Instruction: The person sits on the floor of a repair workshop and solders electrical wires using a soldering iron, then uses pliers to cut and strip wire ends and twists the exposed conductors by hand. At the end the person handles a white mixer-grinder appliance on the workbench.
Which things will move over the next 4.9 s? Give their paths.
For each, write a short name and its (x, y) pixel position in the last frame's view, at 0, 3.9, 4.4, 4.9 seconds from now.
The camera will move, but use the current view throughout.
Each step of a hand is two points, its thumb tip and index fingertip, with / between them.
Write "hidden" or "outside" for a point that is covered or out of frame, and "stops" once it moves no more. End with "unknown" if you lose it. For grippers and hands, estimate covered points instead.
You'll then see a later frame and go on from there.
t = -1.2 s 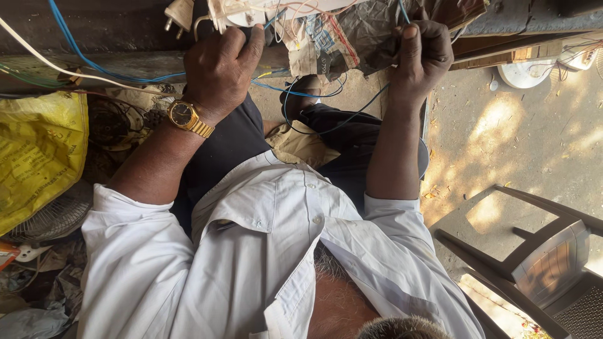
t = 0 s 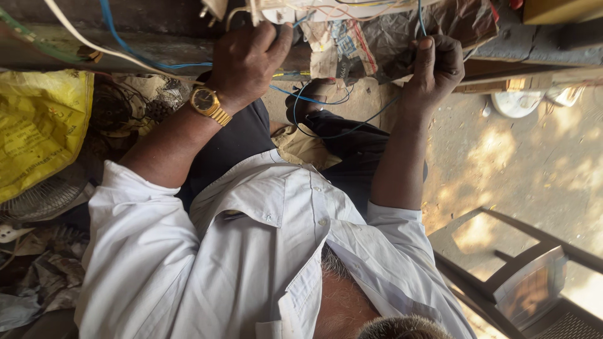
white table fan body with exposed motor: (316, 8) hidden hidden outside
thin blue electrical wire: (363, 123) (350, 156) stops
right hand: (429, 38)/(425, 45) (373, 175)/(392, 160) (337, 150)/(357, 127) (285, 60)/(339, 8)

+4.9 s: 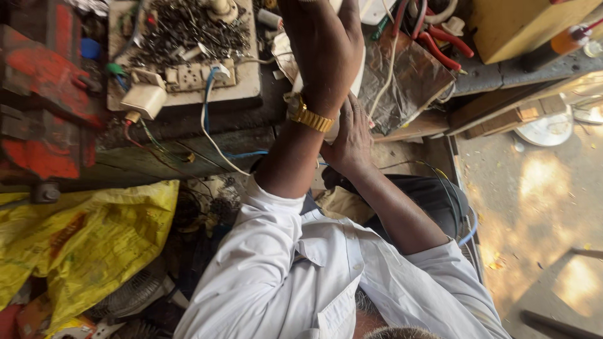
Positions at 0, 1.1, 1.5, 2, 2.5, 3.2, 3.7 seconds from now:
white table fan body with exposed motor: (347, 52) (284, 64) (270, 63) (285, 72) (270, 77) (264, 85) (256, 84)
left hand: outside (277, 16)/outside (247, 17)/outside (298, 43)/(280, 8) (290, 42)/(260, 17) (281, 57)/(237, 7) (279, 62)/(239, 12)
right hand: (314, 134)/(344, 91) (320, 145)/(321, 103) (317, 149)/(317, 111) (321, 140)/(326, 113) (322, 138)/(323, 109) (316, 146)/(316, 121) (312, 148)/(313, 122)

